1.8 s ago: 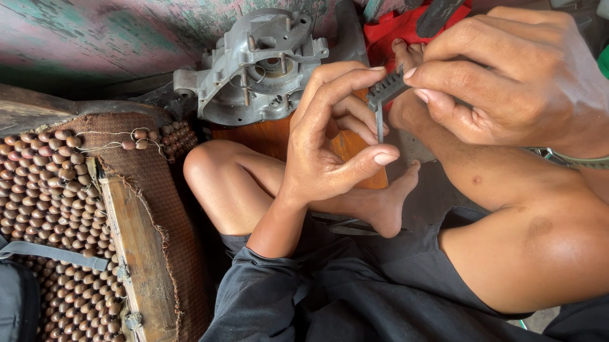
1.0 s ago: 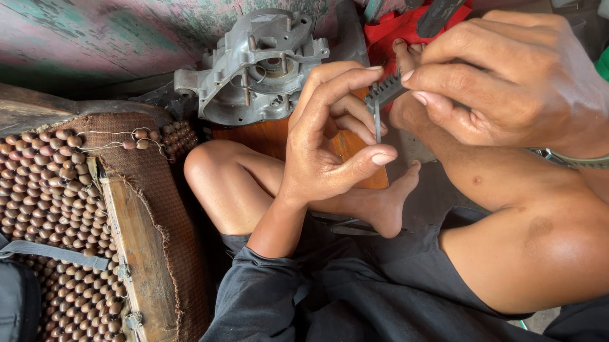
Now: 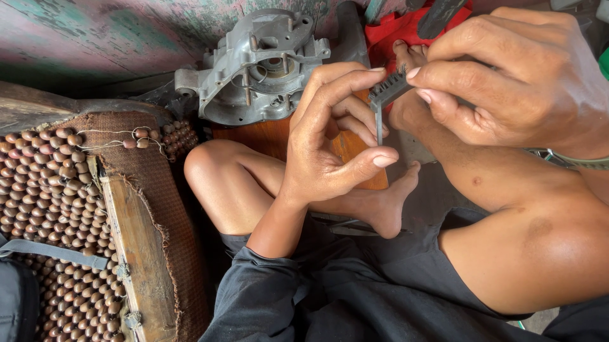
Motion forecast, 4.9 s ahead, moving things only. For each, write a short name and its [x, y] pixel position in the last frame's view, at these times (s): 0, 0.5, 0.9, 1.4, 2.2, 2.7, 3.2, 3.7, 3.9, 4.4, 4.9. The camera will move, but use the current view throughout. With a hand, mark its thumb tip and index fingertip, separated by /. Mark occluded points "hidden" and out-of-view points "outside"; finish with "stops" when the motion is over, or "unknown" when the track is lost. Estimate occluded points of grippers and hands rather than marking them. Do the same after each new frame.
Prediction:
small dark wire brush: [397, 87] [395, 87] [396, 89] [398, 86] [393, 93] [396, 88] [400, 72] [412, 54] [418, 56] [414, 61] [427, 55]
thin metal piston ring: [380, 119] [379, 119] [381, 119] [381, 119] [379, 117] [381, 118] [407, 89] [420, 79] [423, 79] [414, 79] [410, 90]
left hand: [401, 154]/[378, 73] [400, 156]/[378, 74] [402, 155]/[379, 76] [401, 155]/[378, 75] [400, 153]/[376, 74] [402, 155]/[379, 75] [418, 125]/[404, 41] [426, 112]/[424, 24] [429, 118]/[430, 29] [421, 120]/[422, 35] [422, 126]/[418, 41]
right hand: [423, 80]/[425, 78] [425, 79]/[427, 80] [421, 81]/[427, 80] [424, 79]/[428, 79] [423, 80]/[428, 81] [425, 80]/[429, 81] [429, 59]/[432, 57] [449, 39]/[446, 35] [450, 49]/[451, 42] [450, 56]/[444, 46] [463, 44]/[456, 38]

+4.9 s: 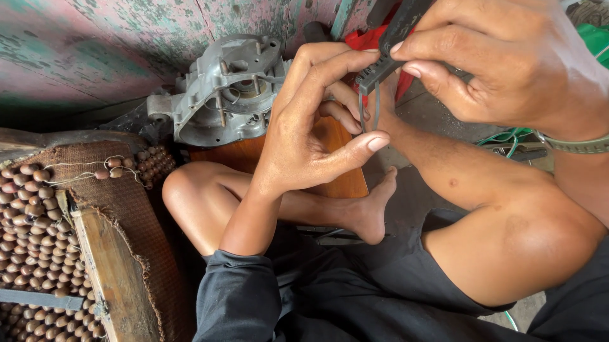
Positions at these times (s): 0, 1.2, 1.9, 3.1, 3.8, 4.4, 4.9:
small dark wire brush: [383, 68] [384, 83] [386, 83] [383, 92] [382, 86] stops
thin metal piston ring: [370, 103] [373, 111] stops
left hand: [385, 135]/[371, 57] [393, 146]/[371, 66] [392, 149]/[372, 68] [392, 152]/[367, 71] [390, 152]/[367, 69] [392, 153]/[367, 72] [394, 155]/[368, 72]
right hand: [415, 57]/[408, 52] [414, 75]/[411, 63] [415, 78]/[412, 66] [409, 80]/[411, 73] [412, 79]/[410, 68] [409, 77]/[410, 66] [409, 71]/[413, 63]

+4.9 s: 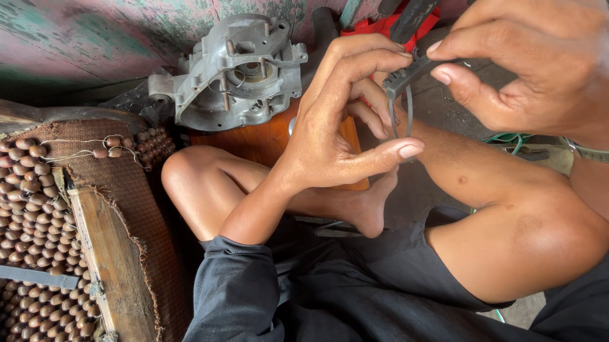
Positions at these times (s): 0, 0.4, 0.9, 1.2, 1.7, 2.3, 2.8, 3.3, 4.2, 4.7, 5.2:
small dark wire brush: [410, 75] [407, 77] [408, 78] [407, 77] [411, 71] [414, 68] [415, 66] stops
thin metal piston ring: [402, 106] [400, 106] [400, 106] [401, 107] [401, 105] [399, 101] [398, 97] [399, 97] [398, 97] stops
left hand: [418, 149]/[402, 60] [418, 149]/[400, 60] [417, 151]/[402, 62] [419, 150]/[401, 62] [418, 146]/[402, 60] [413, 142]/[395, 48] [410, 136]/[395, 55] [411, 135]/[395, 57] [408, 133]/[393, 57] [407, 129]/[395, 54] [401, 127]/[394, 56]
right hand: [436, 65]/[442, 56] [435, 68]/[441, 60] [437, 68]/[442, 60] [437, 68]/[442, 60] [438, 61]/[445, 54] [438, 57]/[449, 44] stops

